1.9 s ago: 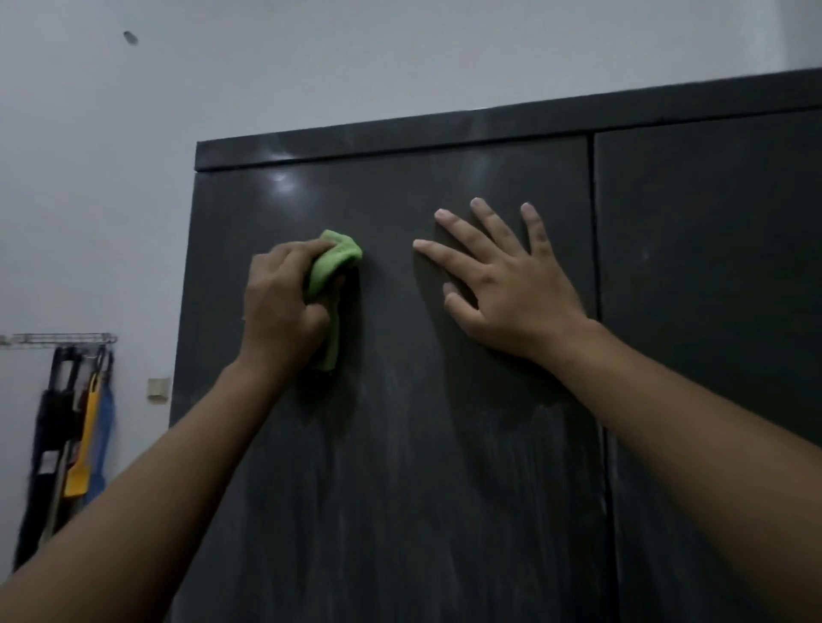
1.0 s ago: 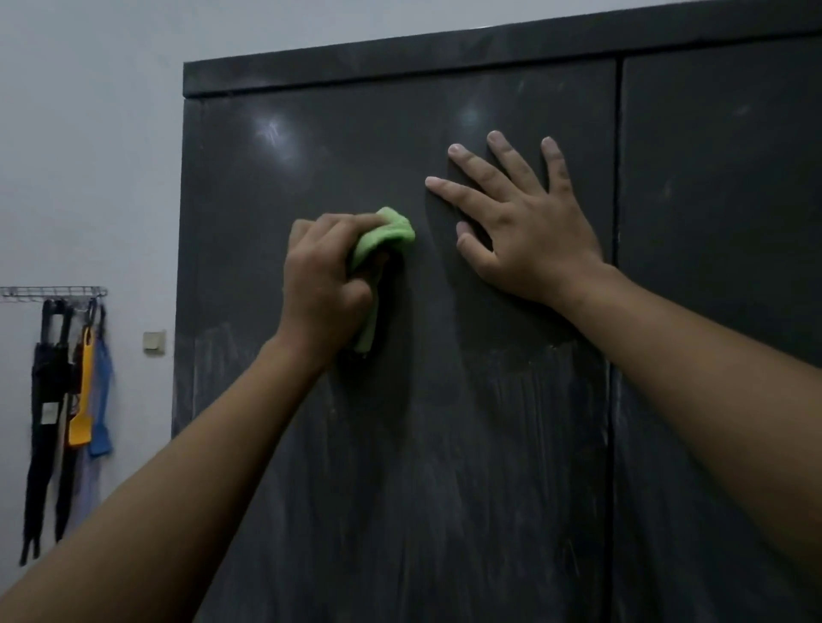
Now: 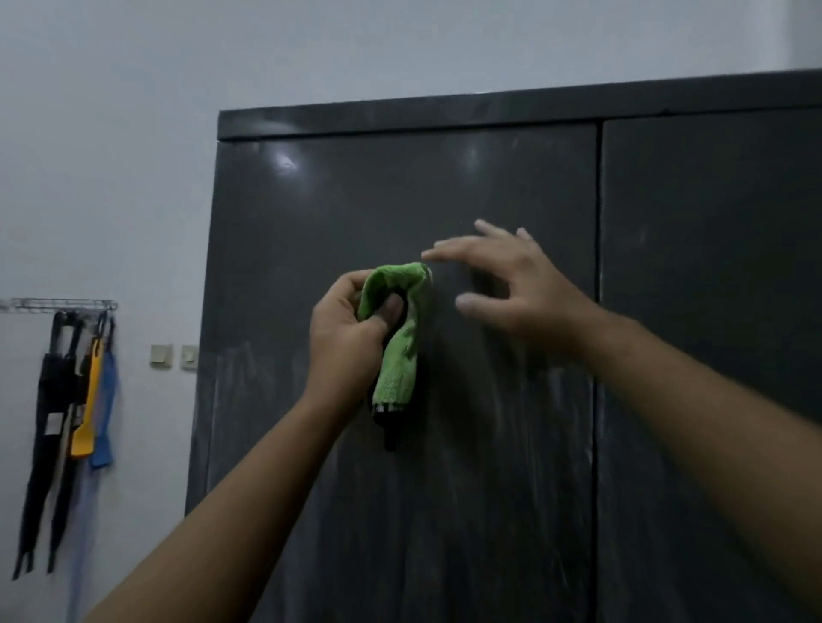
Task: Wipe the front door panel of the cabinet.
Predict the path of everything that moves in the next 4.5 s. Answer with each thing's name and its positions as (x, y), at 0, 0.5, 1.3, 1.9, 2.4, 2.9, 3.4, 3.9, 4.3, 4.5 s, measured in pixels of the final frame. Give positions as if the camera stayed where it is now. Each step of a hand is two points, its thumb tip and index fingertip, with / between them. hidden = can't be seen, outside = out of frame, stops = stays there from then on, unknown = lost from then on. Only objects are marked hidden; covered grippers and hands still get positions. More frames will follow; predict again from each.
green cleaning cloth with black trim: (401, 328) (369, 293) (349, 426) (342, 399) (278, 359) (319, 425) (322, 374) (284, 471) (254, 417) (292, 420)
left hand: (395, 301)/(395, 287) (346, 294)/(350, 272) (219, 316)/(205, 297) (209, 335)/(219, 312) (207, 345)/(219, 319) (202, 350)/(222, 330) (181, 374)/(214, 355) (179, 382)/(203, 374) (191, 420)/(216, 407) (188, 437)/(209, 420)
right hand: (455, 302)/(424, 247) (399, 319)/(371, 252) (331, 438)/(301, 423) (292, 438)/(267, 433) (287, 349)/(271, 319) (234, 454)/(209, 443) (241, 367)/(222, 348) (204, 517)/(179, 511) (236, 373)/(215, 359) (196, 444)/(179, 438)

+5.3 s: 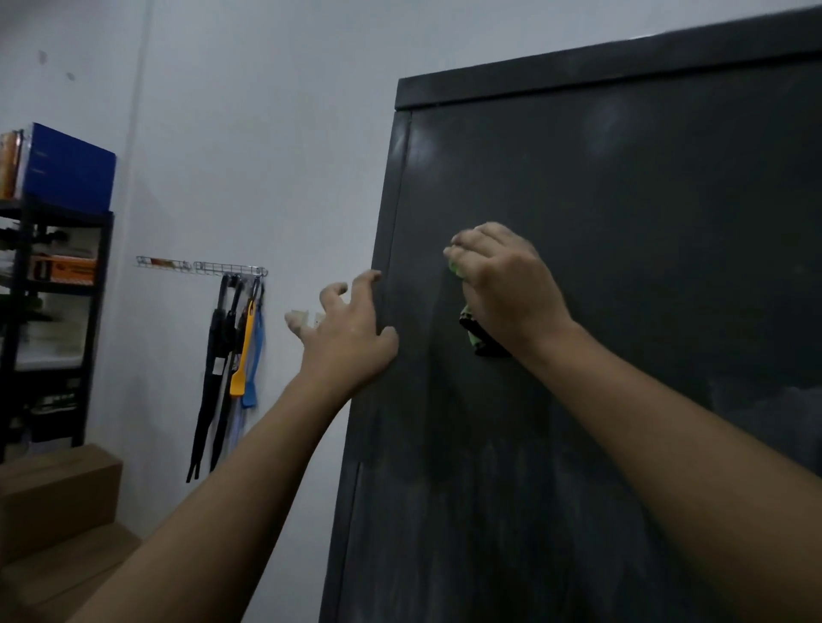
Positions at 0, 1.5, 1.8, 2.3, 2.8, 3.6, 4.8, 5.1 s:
green cleaning cloth with black trim: (470, 308) outside outside outside outside outside outside outside
left hand: (390, 326)/(374, 272) outside outside outside outside outside outside outside
right hand: (472, 269)/(453, 255) outside outside outside outside outside outside outside

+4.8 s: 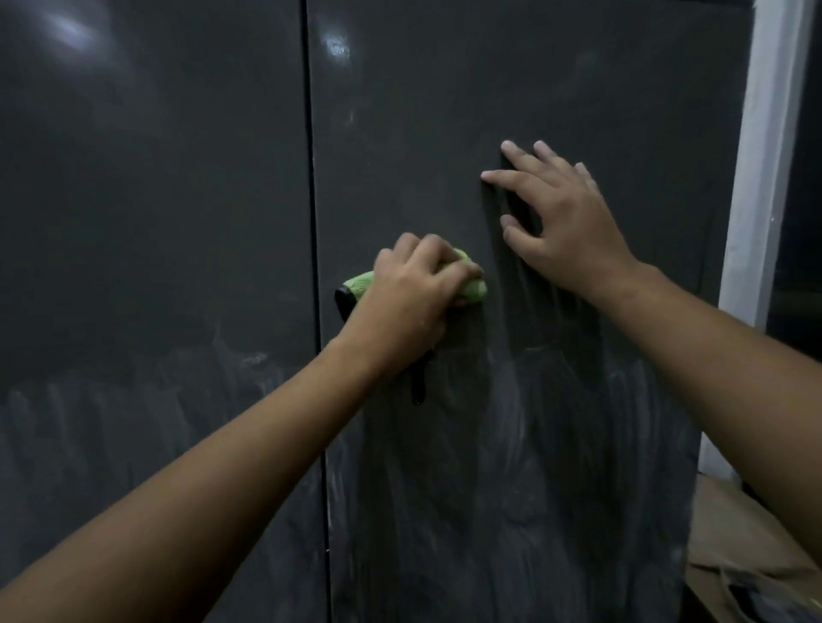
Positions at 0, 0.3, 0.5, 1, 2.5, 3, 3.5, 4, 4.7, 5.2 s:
green cleaning cloth with black trim: (430, 289) (434, 335) (353, 268) (217, 331) (364, 256) (335, 120) (466, 241) (486, 184) (600, 265) (626, 358)
left hand: (451, 297)/(468, 263) (455, 351)/(486, 315) (367, 274)/(383, 243) (222, 353)/(242, 318) (383, 257)/(396, 226) (342, 90)/(333, 57) (486, 246)/(510, 217) (515, 179)/(522, 149) (637, 257)/(645, 230) (694, 380)/(723, 358)
right hand: (506, 219)/(488, 171) (508, 225)/(487, 173) (483, 237)/(451, 184) (360, 250)/(319, 198) (494, 237)/(454, 181) (492, 229)/(457, 175) (533, 214)/(512, 157) (592, 226)/(580, 164) (694, 245)/(717, 227) (717, 259)/(701, 256)

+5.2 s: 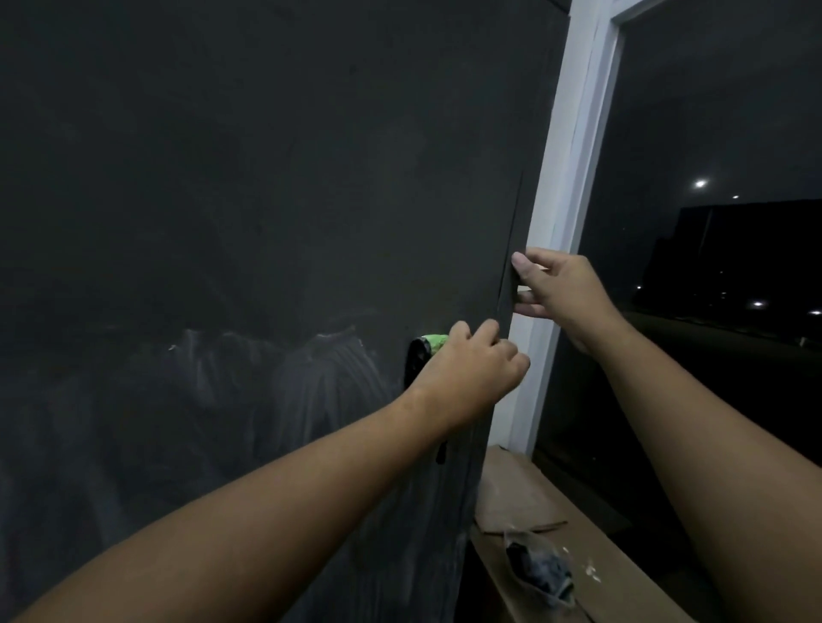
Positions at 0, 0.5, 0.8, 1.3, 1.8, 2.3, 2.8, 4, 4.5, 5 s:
green cleaning cloth with black trim: (434, 351) (469, 309) (484, 301) (421, 334) (367, 322) (354, 312) (310, 278) (189, 276) (169, 377) (408, 314)
left hand: (488, 374)/(512, 354) (489, 272)/(473, 252) (504, 275)/(506, 280) (310, 269)/(340, 249) (202, 283)/(266, 242) (143, 285)/(208, 246) (108, 281)/(147, 203) outside/(45, 189) outside/(38, 208) (140, 291)/(188, 240)
right hand: (517, 258)/(507, 254) (513, 306)/(504, 264) (446, 343)/(508, 260) (407, 363)/(412, 291) (353, 336)/(353, 279) (346, 321)/(341, 273) (302, 294)/(292, 234) (182, 293)/(173, 220) (116, 427)/(51, 405) (409, 326)/(406, 285)

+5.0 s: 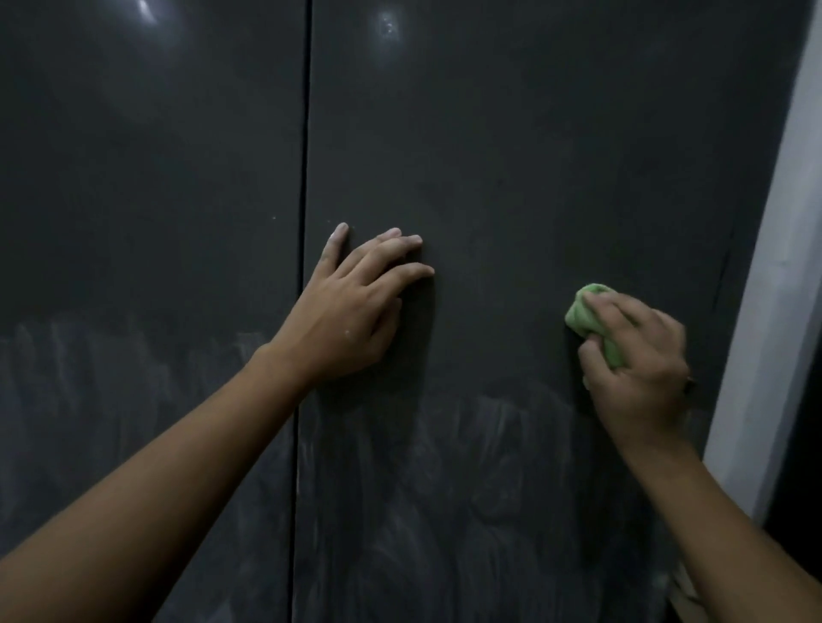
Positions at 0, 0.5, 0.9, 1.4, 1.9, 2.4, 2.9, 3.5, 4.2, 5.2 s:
green cleaning cloth with black trim: (601, 324) (497, 329) (409, 346) (271, 388) (227, 363) (171, 304) (71, 266) (100, 330) (143, 350) (27, 353)
left hand: (395, 301)/(423, 264) (382, 296)/(411, 267) (322, 299)/(357, 273) (191, 287)/(234, 253) (131, 289)/(177, 260) (85, 272)/(113, 256) (73, 268)/(63, 214) (133, 343)/(119, 290) (177, 346)/(171, 319) (50, 358)/(53, 327)
right hand: (602, 335)/(600, 295) (490, 335)/(479, 291) (405, 358)/(383, 317) (230, 403)/(205, 381) (199, 372)/(173, 339) (169, 301)/(166, 257) (121, 303)/(60, 244) (161, 280)/(133, 234) (173, 264)/(143, 239) (154, 289)/(137, 276)

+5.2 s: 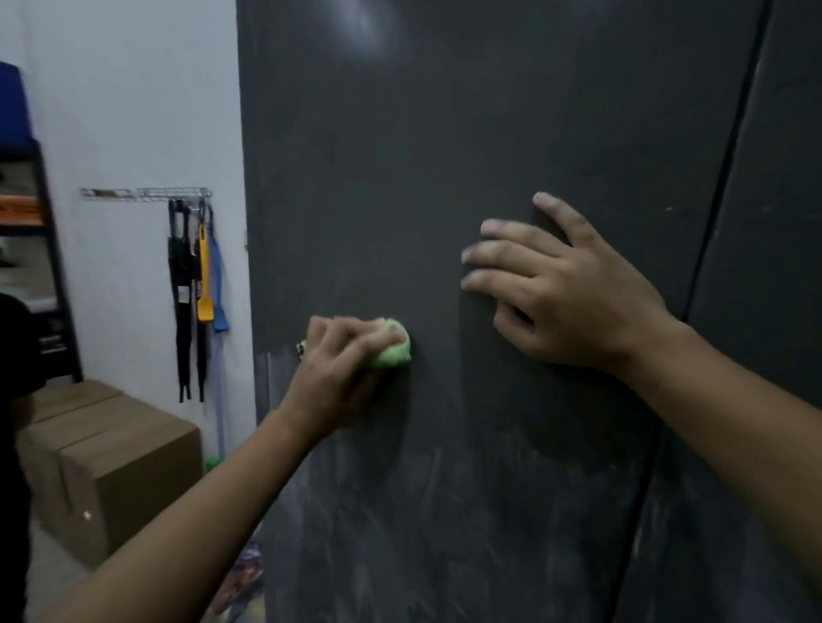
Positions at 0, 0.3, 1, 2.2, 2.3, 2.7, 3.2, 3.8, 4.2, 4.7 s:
green cleaning cloth with black trim: (375, 347) (320, 306) (286, 361) (371, 155) (387, 206) (286, 144) (472, 383) (566, 173) (700, 355) outside
left hand: (388, 353)/(395, 325) (323, 316)/(335, 289) (292, 369)/(299, 342) (377, 167)/(387, 120) (408, 213)/(416, 172) (294, 130)/(280, 92) (502, 391)/(521, 367) (606, 168)/(616, 101) (758, 406)/outside outside
right hand: (500, 294)/(475, 278) (432, 290)/(405, 262) (390, 322)/(382, 262) (390, 358)/(376, 368) (401, 353)/(382, 362) (619, 204)/(576, 169) (603, 240)/(570, 196) (778, 289)/(707, 280) outside outside

